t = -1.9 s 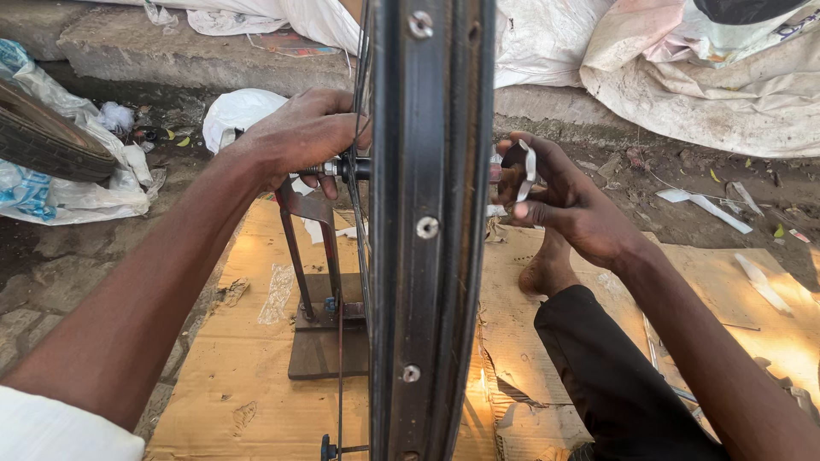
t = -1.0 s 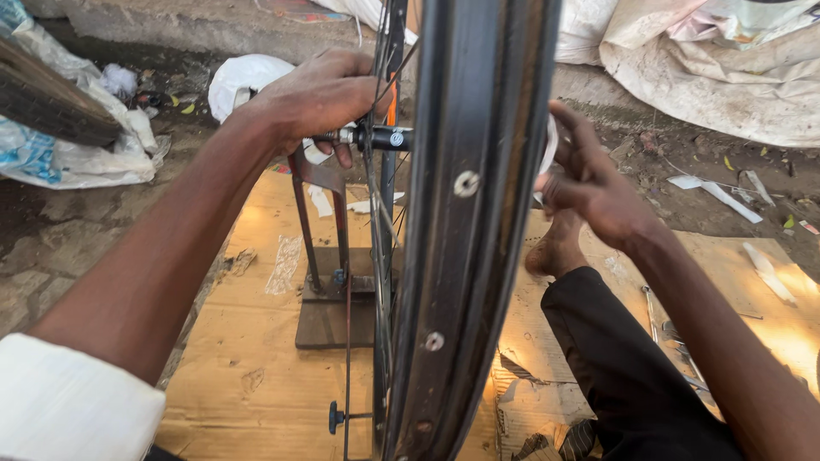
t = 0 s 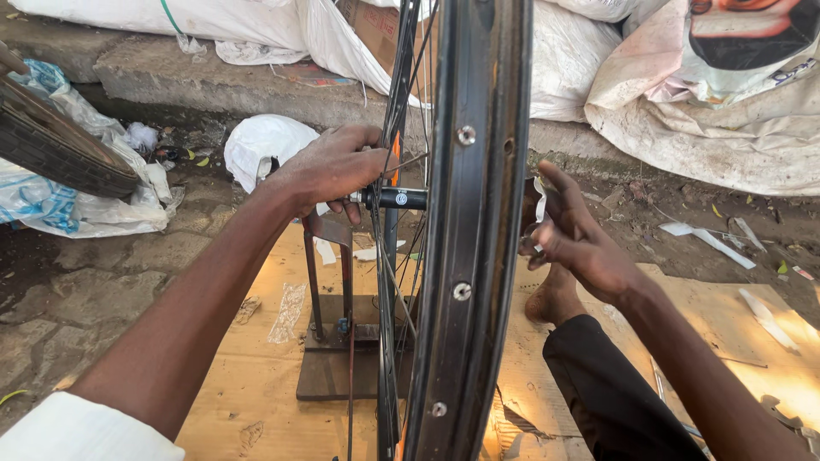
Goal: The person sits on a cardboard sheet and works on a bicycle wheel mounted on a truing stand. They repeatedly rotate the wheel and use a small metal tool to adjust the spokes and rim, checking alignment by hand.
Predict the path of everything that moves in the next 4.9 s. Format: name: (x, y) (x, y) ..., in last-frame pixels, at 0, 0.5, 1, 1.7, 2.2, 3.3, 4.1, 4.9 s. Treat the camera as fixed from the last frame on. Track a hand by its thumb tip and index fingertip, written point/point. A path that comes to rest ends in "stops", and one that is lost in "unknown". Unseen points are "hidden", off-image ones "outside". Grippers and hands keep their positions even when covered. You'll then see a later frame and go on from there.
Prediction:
black bicycle wheel with orange reflector: (448, 211) (458, 213) (463, 216) (461, 215) (471, 214) (478, 206) (463, 167) (458, 182)
red metal truing stand: (348, 320) (348, 320) (348, 320) (348, 320) (348, 320) (330, 344) (303, 293) (343, 282)
left hand: (395, 161)/(386, 169) (396, 159)/(385, 160) (394, 152)/(388, 152) (394, 156)/(383, 159) (407, 153)/(388, 163) (314, 172)/(303, 143) (317, 84)/(317, 124) (292, 92)/(289, 107)
right hand: (542, 231)/(552, 171) (535, 227)/(547, 175) (537, 226)/(549, 195) (538, 229)/(554, 156) (544, 206)/(525, 207) (519, 144)/(503, 177) (511, 130)/(495, 147) (487, 146)/(482, 162)

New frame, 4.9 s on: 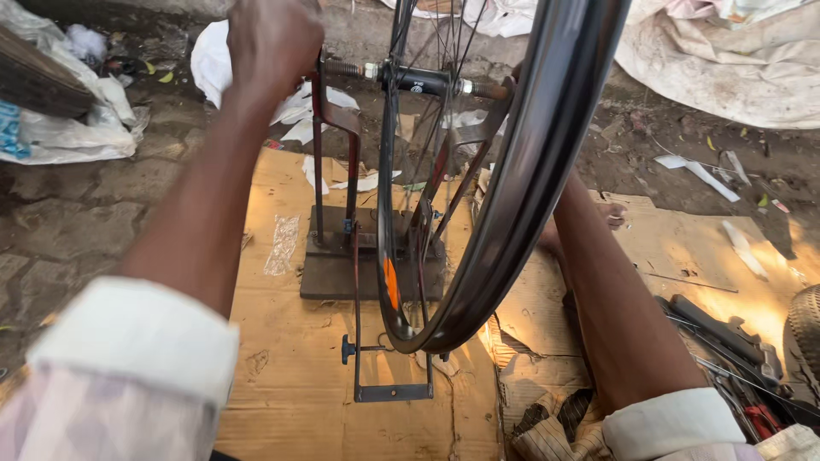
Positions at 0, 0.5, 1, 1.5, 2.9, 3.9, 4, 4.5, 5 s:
black bicycle wheel with orange reflector: (474, 128) (481, 152) stops
red metal truing stand: (369, 230) (377, 235) (378, 240) (372, 226) (366, 239) (357, 248) (355, 244) (350, 249) (342, 253)
left hand: (299, 19)/(295, 38) (353, 30)/(318, 74) (332, 59)/outside (314, 26)/(312, 46) (307, 32)/(314, 66) (349, 325)/(356, 337) (331, 322)/(348, 337) (295, 339)/(329, 374) (284, 346)/(330, 366)
right hand: (510, 89)/(502, 107) (522, 85)/(513, 98) (520, 91)/(512, 101) (510, 118)/(503, 124) (511, 84)/(510, 102) (516, 76)/(508, 100) (520, 68)/(511, 95) (514, 78)/(510, 93) (523, 75)/(515, 86)

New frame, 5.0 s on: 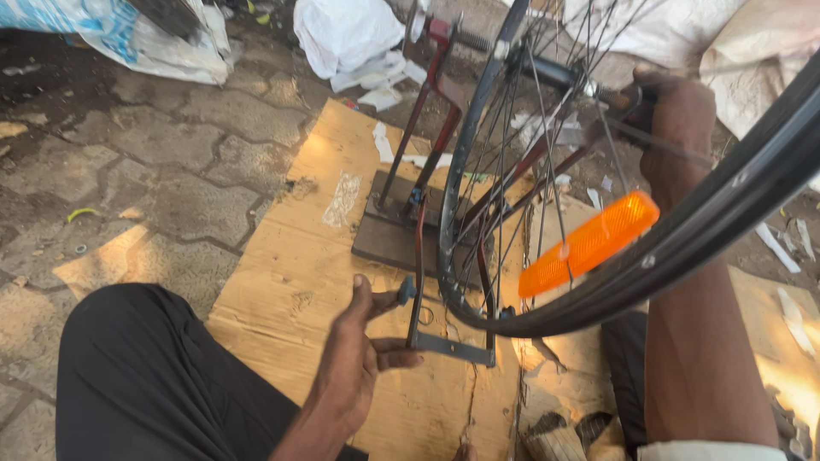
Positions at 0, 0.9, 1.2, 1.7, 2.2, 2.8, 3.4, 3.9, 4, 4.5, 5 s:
red metal truing stand: (427, 205) (425, 205) (422, 204) (424, 204) (425, 205) (428, 198) (445, 199) (491, 183) (474, 188) (449, 196) (446, 195)
left hand: (354, 278)/(384, 311) (375, 281)/(389, 288) (379, 278)/(396, 286) (369, 278)/(393, 293) (383, 274)/(395, 282) (409, 259)/(388, 287) (410, 262)/(389, 313) (393, 233)/(388, 310) (371, 256)/(395, 327) (409, 253)/(450, 281) (407, 260)/(440, 287)
right hand: (650, 69)/(637, 78) (649, 64)/(630, 78) (651, 64)/(629, 80) (652, 59)/(631, 79) (652, 63)/(639, 73) (658, 60)/(640, 74) (669, 68)/(650, 84) (661, 55)/(644, 75) (657, 54)/(642, 74) (661, 52)/(646, 72) (670, 55)/(653, 74)

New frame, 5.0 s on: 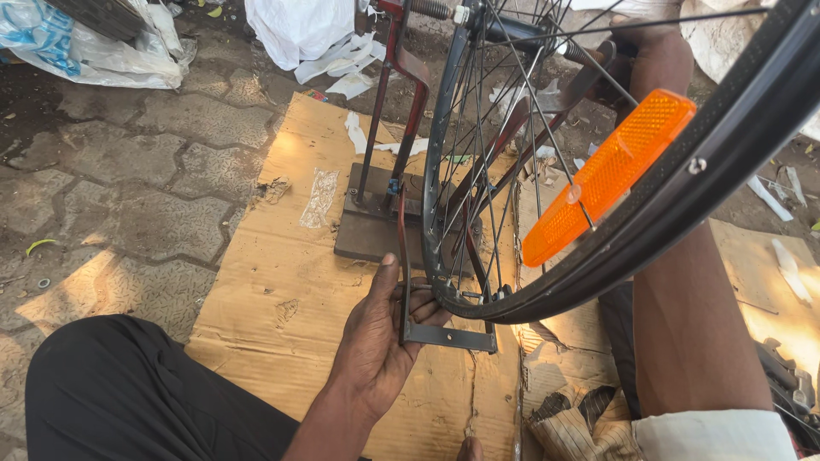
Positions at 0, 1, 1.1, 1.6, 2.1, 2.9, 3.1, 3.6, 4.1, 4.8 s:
black bicycle wheel with orange reflector: (564, 128) (563, 124) (562, 120) (561, 119) (561, 119) (561, 119) (561, 119) (573, 116) (432, 135) (512, 144)
red metal truing stand: (410, 195) (407, 155) (403, 143) (408, 195) (407, 193) (411, 193) (409, 191) (440, 228) stops
left hand: (384, 261)/(424, 283) (414, 175)/(434, 229) (420, 175)/(439, 215) (394, 270)/(387, 291) (401, 280)/(392, 283) (380, 295)/(392, 277) (389, 259)/(374, 254) (558, 268)/(496, 170) (549, 219)/(475, 162) (536, 173)/(487, 111)
right hand: (640, 16)/(623, 38) (628, 21)/(613, 31) (630, 20)/(618, 33) (628, 20)/(615, 32) (627, 20)/(611, 41) (632, 21)/(618, 33) (629, 23)/(615, 32) (671, 33)/(637, 35) (758, 327)/(751, 327) (704, 383)/(704, 378)

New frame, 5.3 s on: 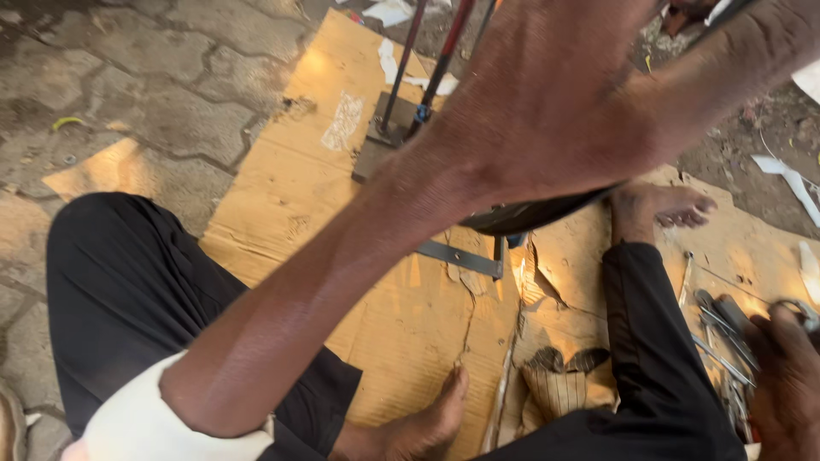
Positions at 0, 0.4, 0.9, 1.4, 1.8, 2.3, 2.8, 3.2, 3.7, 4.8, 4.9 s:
black bicycle wheel with orange reflector: (612, 79) (651, 90) (610, 37) (610, 37) (610, 37) (610, 37) (610, 37) (610, 37) (653, 26) (622, 41) (622, 41)
red metal truing stand: (410, 128) (410, 128) (433, 127) (440, 116) (430, 120) (432, 112) (439, 111) (441, 106) (444, 99) stops
round metal spoke wrench: (794, 315) (538, 258) (548, 239) (558, 220) hidden hidden hidden hidden (573, 220) (560, 229) (569, 229)
right hand: (772, 319)/(771, 320) (554, 253)/(546, 253) (532, 218)/(533, 220) (538, 192)/(543, 204) (533, 195)/(536, 188) (534, 196)/(536, 197) (534, 201)/(540, 200) (538, 207)/(538, 205) (596, 220)/(573, 216) (546, 221)/(547, 226) (552, 223)/(551, 229)

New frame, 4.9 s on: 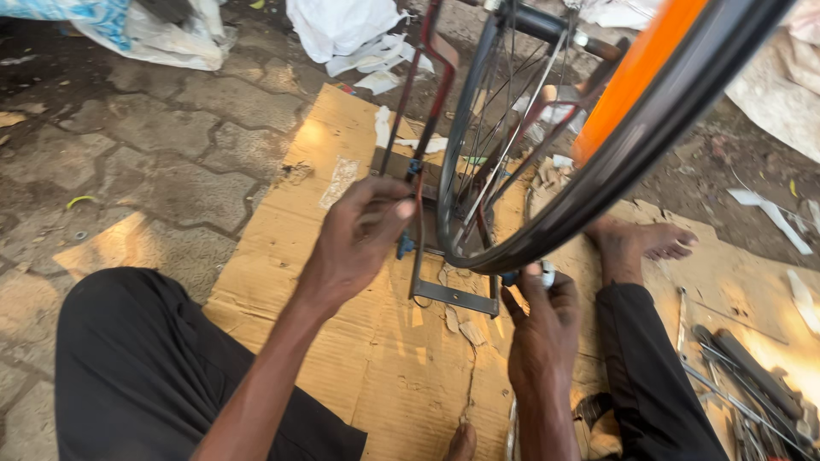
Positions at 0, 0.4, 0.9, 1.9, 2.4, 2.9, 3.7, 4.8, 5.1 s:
black bicycle wheel with orange reflector: (570, 109) (592, 102) (603, 100) (580, 105) (569, 106) (563, 98) (549, 91) (577, 84) (584, 80)
round metal spoke wrench: (547, 273) (552, 271) (545, 269) (544, 270) (559, 241) (557, 247) (560, 226) (639, 78) (679, 3)
left hand: (413, 209)/(408, 194) (626, 225)/(544, 167) (662, 210)/(584, 142) (561, 233)/(512, 254) (570, 228)/(514, 215) (564, 197)/(530, 214) (460, 284)/(451, 253) (528, 230)/(525, 216) (537, 232)/(531, 222)
right hand: (531, 268)/(531, 273) (549, 267)/(547, 276) (543, 270)/(541, 277) (538, 269)/(536, 274) (537, 263)/(570, 238) (530, 270)/(580, 225) (529, 246)/(567, 196) outside (679, 11)/outside

